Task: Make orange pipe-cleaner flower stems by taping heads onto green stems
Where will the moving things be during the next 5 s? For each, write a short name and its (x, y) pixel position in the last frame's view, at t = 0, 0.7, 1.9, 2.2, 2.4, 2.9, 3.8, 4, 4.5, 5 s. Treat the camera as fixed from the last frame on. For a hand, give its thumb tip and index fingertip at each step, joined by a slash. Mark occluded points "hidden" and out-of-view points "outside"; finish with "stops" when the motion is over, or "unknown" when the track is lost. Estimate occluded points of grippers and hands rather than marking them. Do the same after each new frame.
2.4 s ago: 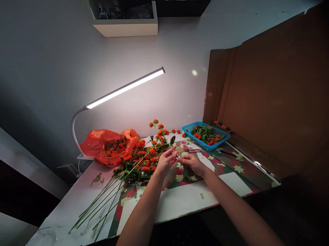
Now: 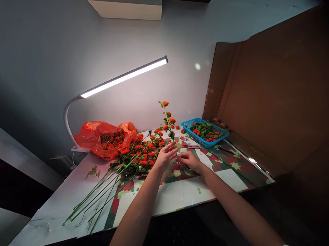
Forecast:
left hand: (177, 150)/(174, 144) (176, 148)/(173, 146) (176, 148)/(174, 143) (177, 148)/(175, 144) (177, 148)/(175, 143) (177, 147)/(179, 148) (175, 145)/(178, 144) (176, 146)/(177, 148) (175, 146)/(178, 144) (172, 146)/(175, 139)

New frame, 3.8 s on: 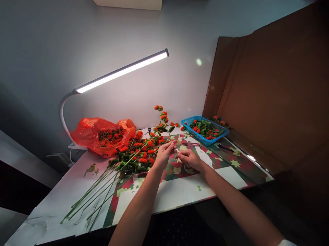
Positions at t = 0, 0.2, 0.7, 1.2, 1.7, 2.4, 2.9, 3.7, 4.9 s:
orange pipe-cleaner flower stem: (168, 130) (172, 129) (170, 128) (167, 128) (159, 130) (169, 122) (166, 124) (175, 125) (167, 123)
roll of green floral tape: (188, 169) (188, 169) (187, 169) (186, 172) (183, 170) (183, 170) (186, 172) (190, 177) (188, 173)

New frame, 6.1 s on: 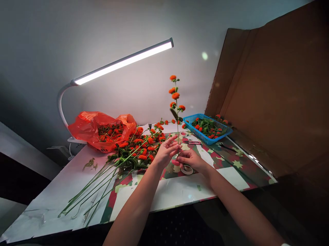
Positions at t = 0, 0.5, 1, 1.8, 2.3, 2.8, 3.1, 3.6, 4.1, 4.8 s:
orange pipe-cleaner flower stem: (177, 118) (181, 125) (173, 116) (169, 118) (178, 119) (178, 120) (177, 122) (169, 126) (175, 121) (177, 121)
left hand: (179, 146)/(177, 137) (180, 148)/(179, 140) (181, 150)/(178, 142) (177, 145)/(176, 136) (180, 148)/(178, 138) (179, 146)/(178, 138) (180, 147)/(179, 141) (178, 146)/(178, 140) (177, 143)/(176, 143) (179, 144)/(179, 143)

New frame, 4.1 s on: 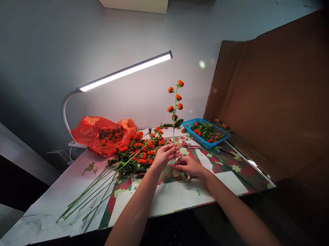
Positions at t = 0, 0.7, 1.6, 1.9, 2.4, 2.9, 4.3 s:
orange pipe-cleaner flower stem: (174, 125) (176, 126) (174, 127) (174, 127) (174, 126) (178, 122) (173, 181)
roll of green floral tape: (186, 176) (188, 175) (184, 173) (184, 174) (184, 176) (185, 171) (188, 164)
left hand: (176, 147)/(175, 147) (178, 147)/(178, 147) (177, 148)/(175, 144) (178, 148)/(176, 145) (176, 146)/(175, 148) (177, 148)/(175, 148) outside/(166, 245)
right hand: (174, 167)/(177, 170) (176, 168)/(179, 172) (176, 165)/(178, 171) (176, 166)/(178, 171) (175, 166)/(177, 171) (177, 162)/(176, 164) outside

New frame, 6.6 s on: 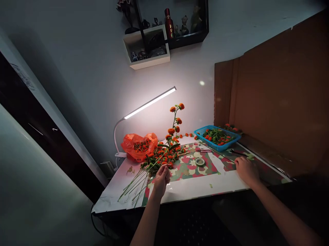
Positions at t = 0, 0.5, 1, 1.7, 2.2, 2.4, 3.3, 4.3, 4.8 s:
orange pipe-cleaner flower stem: (170, 142) (178, 146) (179, 147) (187, 151) (192, 153) (191, 154) (187, 155) (189, 153) (188, 156)
left hand: (168, 167)/(169, 167) (180, 174)/(182, 174) (183, 181)/(185, 182) (186, 185)/(189, 186) (194, 191)/(198, 192) (194, 189)/(197, 186) (189, 185)/(191, 186) (188, 189)/(189, 187) (192, 182)/(197, 187)
right hand: (236, 161)/(236, 164) (197, 159)/(195, 148) (183, 159)/(185, 160) (189, 162)/(190, 155) (191, 169)/(190, 174) (190, 170)/(189, 176) (197, 168)/(197, 159) (198, 180)/(193, 177) (205, 180)/(199, 180)

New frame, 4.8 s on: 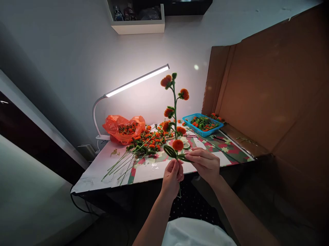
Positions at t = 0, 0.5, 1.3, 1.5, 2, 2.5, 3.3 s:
orange pipe-cleaner flower stem: (176, 138) (180, 138) (180, 141) (180, 142) (182, 144) (173, 147) (167, 149)
left hand: (177, 161)/(181, 165) (176, 162)/(177, 164) (178, 168)/(181, 173) (177, 171)/(179, 177) (175, 172)/(175, 173) (177, 177)/(175, 181) (174, 181)/(177, 187)
right hand: (190, 158)/(185, 158) (186, 164)/(177, 160) (186, 160)/(182, 154) (183, 165)/(181, 162) (179, 164)/(178, 160) (185, 159)/(181, 156) (184, 159)/(182, 160)

